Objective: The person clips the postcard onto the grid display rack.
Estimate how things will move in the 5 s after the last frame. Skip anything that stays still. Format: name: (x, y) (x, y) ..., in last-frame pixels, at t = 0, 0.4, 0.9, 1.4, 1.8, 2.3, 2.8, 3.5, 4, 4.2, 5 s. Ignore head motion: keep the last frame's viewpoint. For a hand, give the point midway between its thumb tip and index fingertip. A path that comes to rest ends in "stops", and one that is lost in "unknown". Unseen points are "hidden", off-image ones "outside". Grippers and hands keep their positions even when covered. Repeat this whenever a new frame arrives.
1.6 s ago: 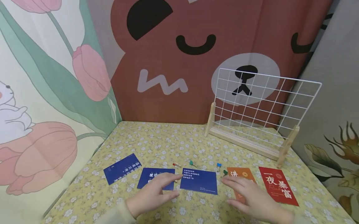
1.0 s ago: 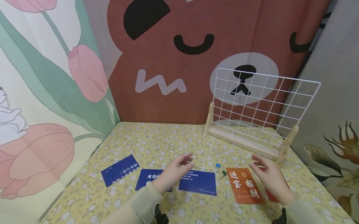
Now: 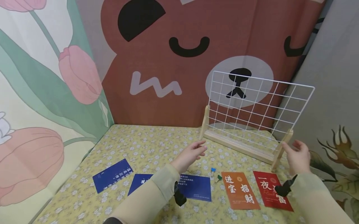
white wire grid rack with wooden base: (249, 118) (249, 118) (249, 118) (248, 118) (238, 118) (224, 117) (207, 118) (194, 119) (194, 118) (194, 119) (193, 121)
left hand: (208, 144) (215, 145) (217, 145) (216, 143) (207, 137) (182, 131) (165, 128) (155, 125) (155, 125) (155, 125) (154, 129)
right hand: (293, 141) (284, 136) (287, 135) (284, 136) (276, 134) (259, 130) (244, 129) (234, 129) (237, 129) (236, 130) (232, 133)

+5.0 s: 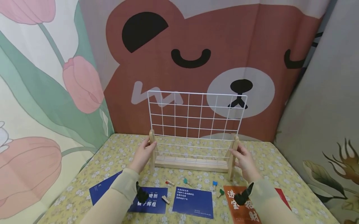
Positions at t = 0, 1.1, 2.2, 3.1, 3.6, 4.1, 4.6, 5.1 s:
left hand: (155, 138) (152, 145) (151, 163) (183, 192) (183, 193) stops
right hand: (235, 145) (238, 151) (243, 170) (225, 188) (223, 189) (221, 191) (220, 189) (219, 188)

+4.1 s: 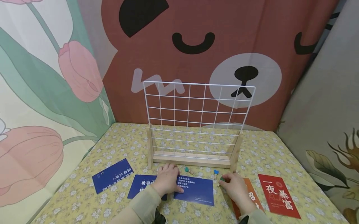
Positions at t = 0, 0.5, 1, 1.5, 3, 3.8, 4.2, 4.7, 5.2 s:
blue postcard with small text: (194, 190) (194, 190) (194, 191) (195, 189) (188, 174) (178, 150) (173, 135) (168, 119) hidden
wooden clip with green heart: (222, 180) (221, 179) (219, 178) (218, 175) (216, 163) (203, 140) (198, 126) (188, 111) hidden
left hand: (183, 185) (183, 184) (185, 185) (184, 178) (173, 162) (161, 141) (155, 126) (151, 110) unknown
right hand: (222, 180) (221, 179) (220, 177) (222, 174) (220, 158) (206, 137) (202, 125) (192, 107) unknown

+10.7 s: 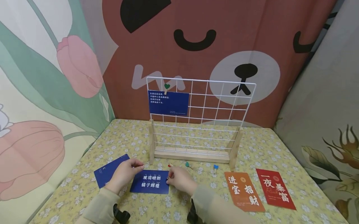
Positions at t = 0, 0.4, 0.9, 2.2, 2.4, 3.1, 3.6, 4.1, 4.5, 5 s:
blue postcard with two lines of large characters: (150, 182) (150, 182) (150, 182) (150, 182) (151, 182) (152, 180) (156, 181) (163, 182) (171, 180) (184, 180)
wooden clip with dark blue decoration: (168, 179) (170, 177) (174, 175) (181, 175) (181, 175) (181, 174) (184, 173) (187, 171) (192, 170) (205, 165)
left hand: (144, 167) (145, 168) (144, 174) (140, 177) (140, 177) (141, 169) (143, 169) (149, 171) (157, 170) (169, 168)
right hand: (169, 182) (170, 179) (174, 178) (180, 175) (180, 174) (181, 173) (185, 171) (187, 170) (193, 168) (205, 165)

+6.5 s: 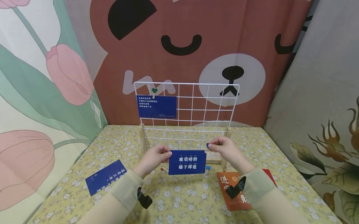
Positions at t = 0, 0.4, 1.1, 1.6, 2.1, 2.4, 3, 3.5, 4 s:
blue postcard with two lines of large characters: (187, 162) (191, 148) (197, 129) (199, 123) (202, 115) (202, 111) stops
wooden clip with dark blue decoration: (208, 147) (211, 137) (212, 123) (213, 115) (211, 103) (209, 98) (203, 95) stops
left hand: (172, 154) (175, 140) (180, 122) (182, 116) (186, 107) (187, 102) stops
right hand: (211, 145) (214, 135) (216, 120) (217, 112) (216, 101) (214, 96) (207, 92) stops

